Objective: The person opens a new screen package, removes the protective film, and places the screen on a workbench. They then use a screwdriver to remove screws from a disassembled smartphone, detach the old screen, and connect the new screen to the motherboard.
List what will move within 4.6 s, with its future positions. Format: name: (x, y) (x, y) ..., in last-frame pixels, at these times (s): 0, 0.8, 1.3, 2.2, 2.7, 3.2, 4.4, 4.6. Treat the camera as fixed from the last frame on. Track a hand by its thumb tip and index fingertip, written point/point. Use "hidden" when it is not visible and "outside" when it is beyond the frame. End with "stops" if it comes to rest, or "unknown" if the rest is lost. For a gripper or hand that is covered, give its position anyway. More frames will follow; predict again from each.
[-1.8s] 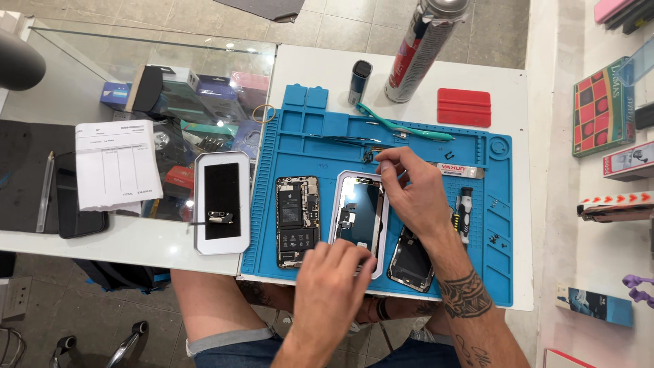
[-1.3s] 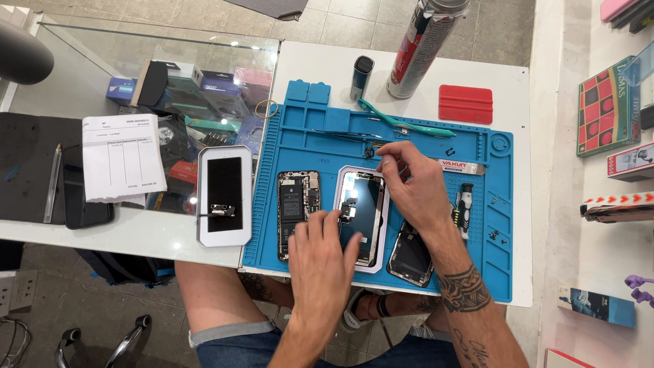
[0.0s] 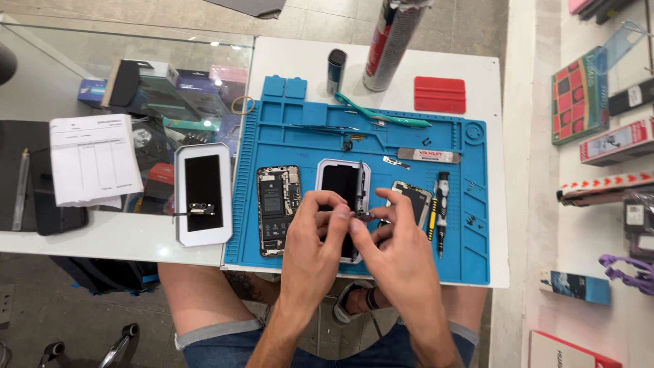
new black phone screen: (359, 210) (355, 204) (358, 202) (339, 211) (381, 229) (362, 213) (318, 193) (318, 193)
white foam-lined box tray with thin rim: (340, 210) (340, 210) (340, 210) (340, 210) (336, 207) (355, 203) stops
left hand: (343, 207)/(344, 210) (340, 213)/(342, 201) (343, 213)/(346, 201) (309, 251)/(333, 231) (317, 270)/(324, 251) (314, 238)/(302, 216) (283, 226)/(284, 219) (284, 227)/(288, 216)
right hand: (352, 221)/(376, 192) (375, 212)/(372, 191) (353, 196)/(364, 176) (338, 252)/(353, 202) (392, 251)/(377, 223) (366, 231)/(366, 204) (320, 203)/(321, 193) (320, 204)/(321, 196)

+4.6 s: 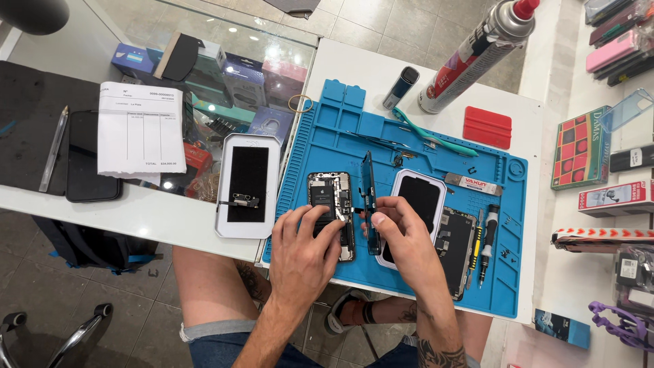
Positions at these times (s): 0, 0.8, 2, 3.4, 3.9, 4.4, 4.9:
new black phone screen: (371, 203) (368, 205) (352, 209) (361, 210) (367, 208) (363, 215) (359, 212)
left hand: (335, 232)/(340, 221) (330, 231)/(332, 223) (322, 238)/(334, 235) (332, 232)/(325, 212) (329, 232)/(325, 212) (330, 233)/(326, 212) (326, 232)/(325, 219)
right hand: (376, 215)/(371, 206) (377, 217)/(371, 208) (353, 230)/(359, 210) (364, 223)/(366, 215) (371, 218)/(371, 239) (368, 225)/(373, 251) (362, 230)/(363, 210)

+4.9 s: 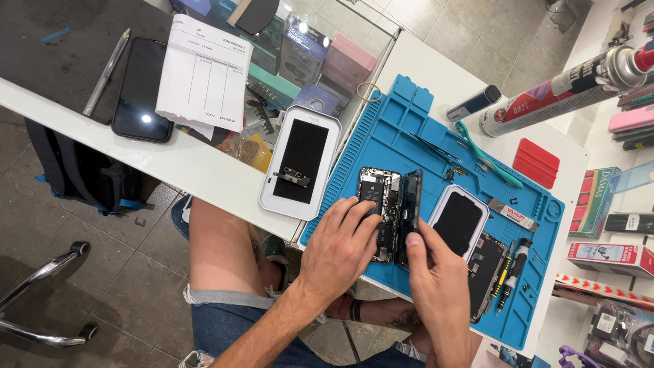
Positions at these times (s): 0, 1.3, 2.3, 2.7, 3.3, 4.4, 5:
new black phone screen: (410, 217) (416, 217) (437, 213) (435, 211) (435, 212) (412, 212) (407, 213)
left hand: (376, 229)/(378, 216) (381, 245)/(390, 221) (367, 227)/(381, 199) (367, 222)/(381, 200) (356, 206)/(377, 196) (370, 228)/(385, 219) (367, 228)/(380, 215)
right hand: (413, 236)/(411, 215) (425, 239)/(429, 222) (446, 233)/(457, 220) (446, 233)/(456, 220) (447, 233)/(456, 220) (416, 229)/(426, 211) (411, 230)/(421, 213)

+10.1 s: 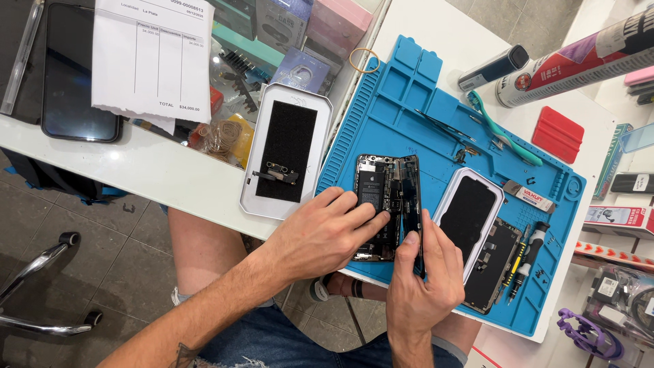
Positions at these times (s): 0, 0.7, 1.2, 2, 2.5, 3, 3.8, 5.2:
left hand: (365, 231)/(384, 211) (372, 230)/(386, 207) (367, 224)/(381, 211) (365, 224)/(381, 210) (361, 205)/(401, 190) (359, 205)/(381, 190) (357, 203)/(380, 190) (363, 200)/(377, 189)

